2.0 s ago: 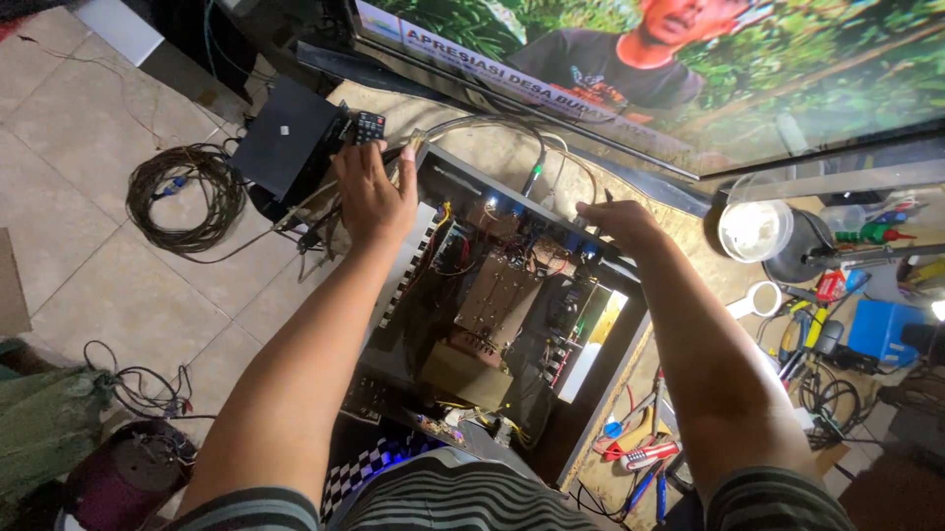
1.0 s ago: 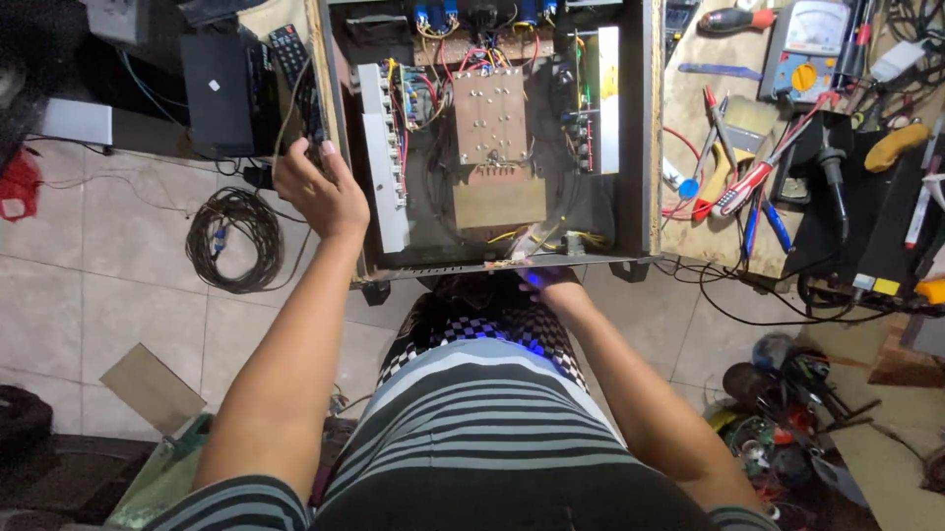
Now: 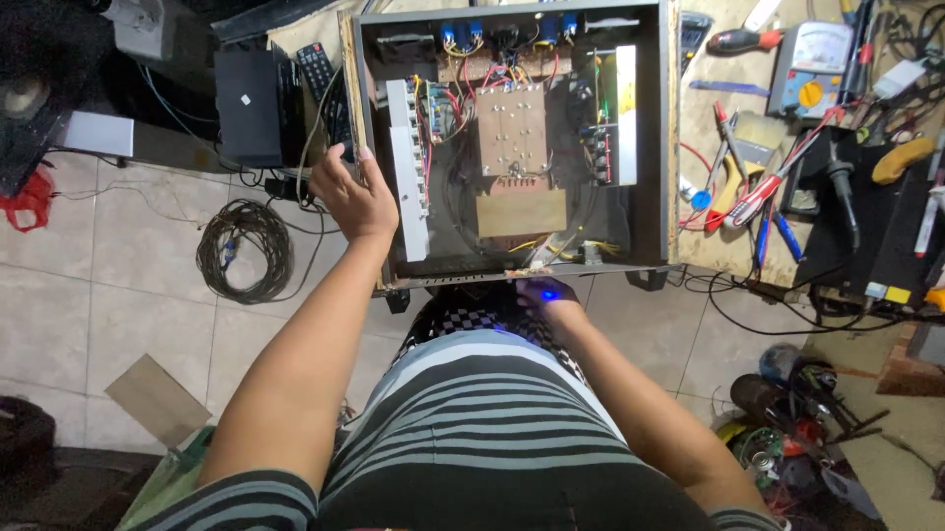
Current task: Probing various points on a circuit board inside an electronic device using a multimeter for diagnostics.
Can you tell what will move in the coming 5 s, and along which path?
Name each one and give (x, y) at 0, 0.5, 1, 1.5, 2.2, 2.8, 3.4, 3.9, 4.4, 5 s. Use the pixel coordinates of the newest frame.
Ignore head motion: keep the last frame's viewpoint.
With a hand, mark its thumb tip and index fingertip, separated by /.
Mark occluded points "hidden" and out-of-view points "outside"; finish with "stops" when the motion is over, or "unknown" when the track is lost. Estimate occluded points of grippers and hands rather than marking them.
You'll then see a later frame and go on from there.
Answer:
right hand: (517, 285)/(526, 281) (510, 281)/(509, 281) (516, 279)/(505, 281) (518, 280)/(505, 280) (516, 281)/(506, 281) (517, 282)/(507, 280) (516, 282)/(506, 280) (515, 281)/(505, 280) (517, 279)/(505, 279) (505, 284)/(514, 279)

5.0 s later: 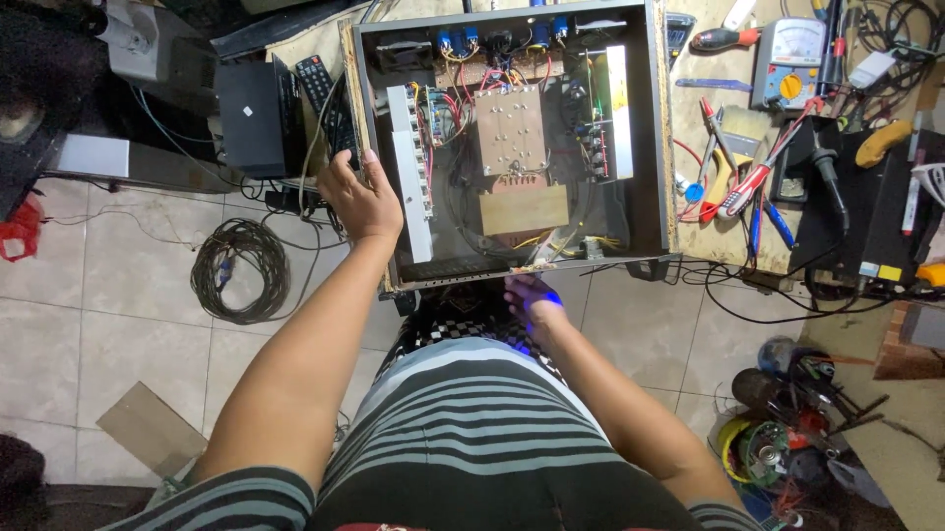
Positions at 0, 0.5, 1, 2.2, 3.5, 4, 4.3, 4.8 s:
left hand: (369, 155)/(352, 154) (366, 157)/(350, 157) (363, 156)/(347, 157) (365, 147)/(349, 149) (411, 384)/(383, 374) (437, 415)/(425, 434) unknown
right hand: (508, 282)/(516, 278) (525, 290)/(531, 283) (533, 279)/(537, 274) (550, 286)/(555, 278) (578, 321)/(570, 329) (515, 377)/(523, 379) (518, 354)/(514, 338) (537, 340)/(538, 321)

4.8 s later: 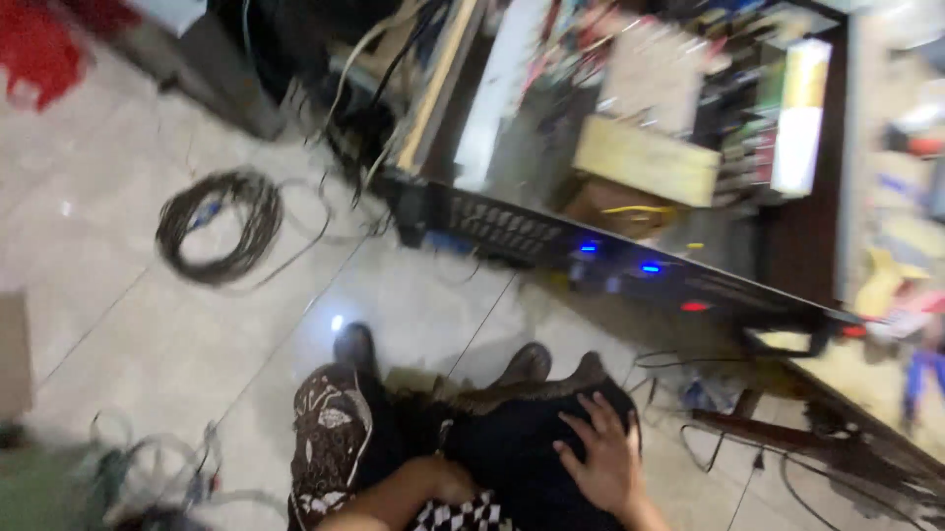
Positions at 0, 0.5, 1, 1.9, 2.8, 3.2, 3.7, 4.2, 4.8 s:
left hand: (474, 491)/(461, 492) (410, 271)/(387, 245) (413, 66)/(355, 48) (432, 71)/(375, 50) (446, 88)/(386, 57) (448, 90)/(380, 69) (448, 83)/(384, 71) (450, 85)/(387, 71) (463, 100)/(408, 58)
right hand: (558, 443)/(566, 413) (637, 477)/(663, 445) (941, 232)/outside (838, 159)/(827, 156) (777, 185)/(814, 161) (779, 184)/(818, 160) (783, 177)/(814, 159) (786, 179)/(813, 165) (806, 185)/(828, 173)

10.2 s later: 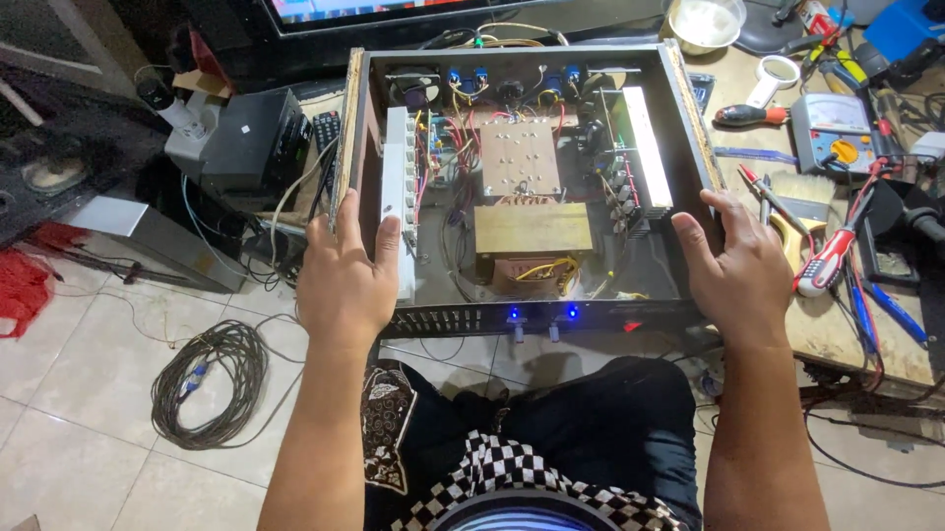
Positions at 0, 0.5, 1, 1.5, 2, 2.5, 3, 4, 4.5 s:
left hand: (390, 220)/(347, 192) (392, 219)/(350, 191) (393, 219)/(351, 193) (393, 220)/(351, 193) (393, 218)/(351, 191) (391, 220)/(350, 193) (394, 221)/(355, 197) (396, 226)/(353, 201) (371, 217)/(344, 199)
right hand: (679, 219)/(708, 197) (679, 218)/(709, 196) (681, 219)/(710, 196) (680, 219)/(708, 198) (679, 218)/(708, 197) (679, 219)/(709, 196) (699, 220)/(720, 196) (750, 229)/(745, 218) (759, 232)/(754, 219)

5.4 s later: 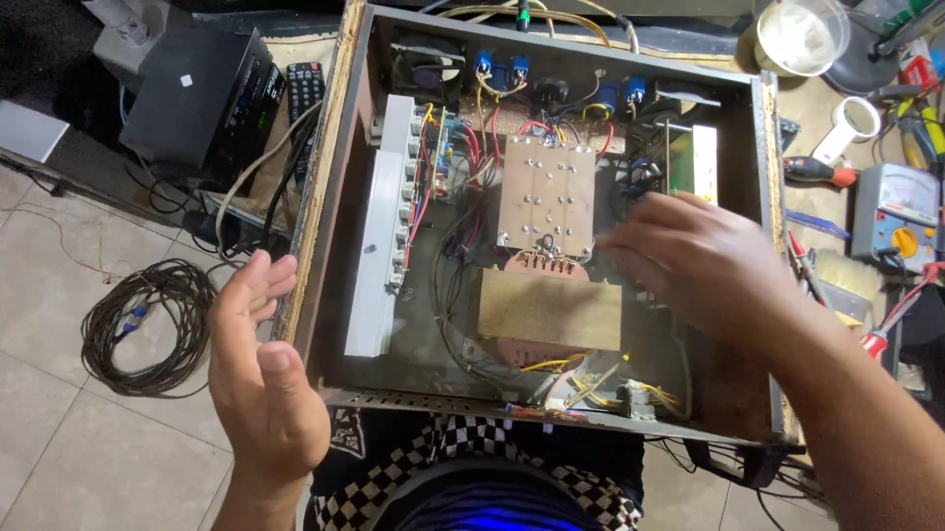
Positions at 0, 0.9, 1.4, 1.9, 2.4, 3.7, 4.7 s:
left hand: (270, 342)/(263, 257) (263, 344)/(260, 256) (267, 341)/(263, 254) (283, 337)/(275, 253) (318, 333)/(291, 255) (317, 339)/(281, 267) (262, 382)/(263, 283)
right hand: (618, 258)/(603, 241) (572, 240)/(546, 233) (579, 233)/(552, 229) (809, 331)/(802, 310) (820, 376)/(790, 355) (707, 410)/(714, 375) (773, 369)/(779, 348)

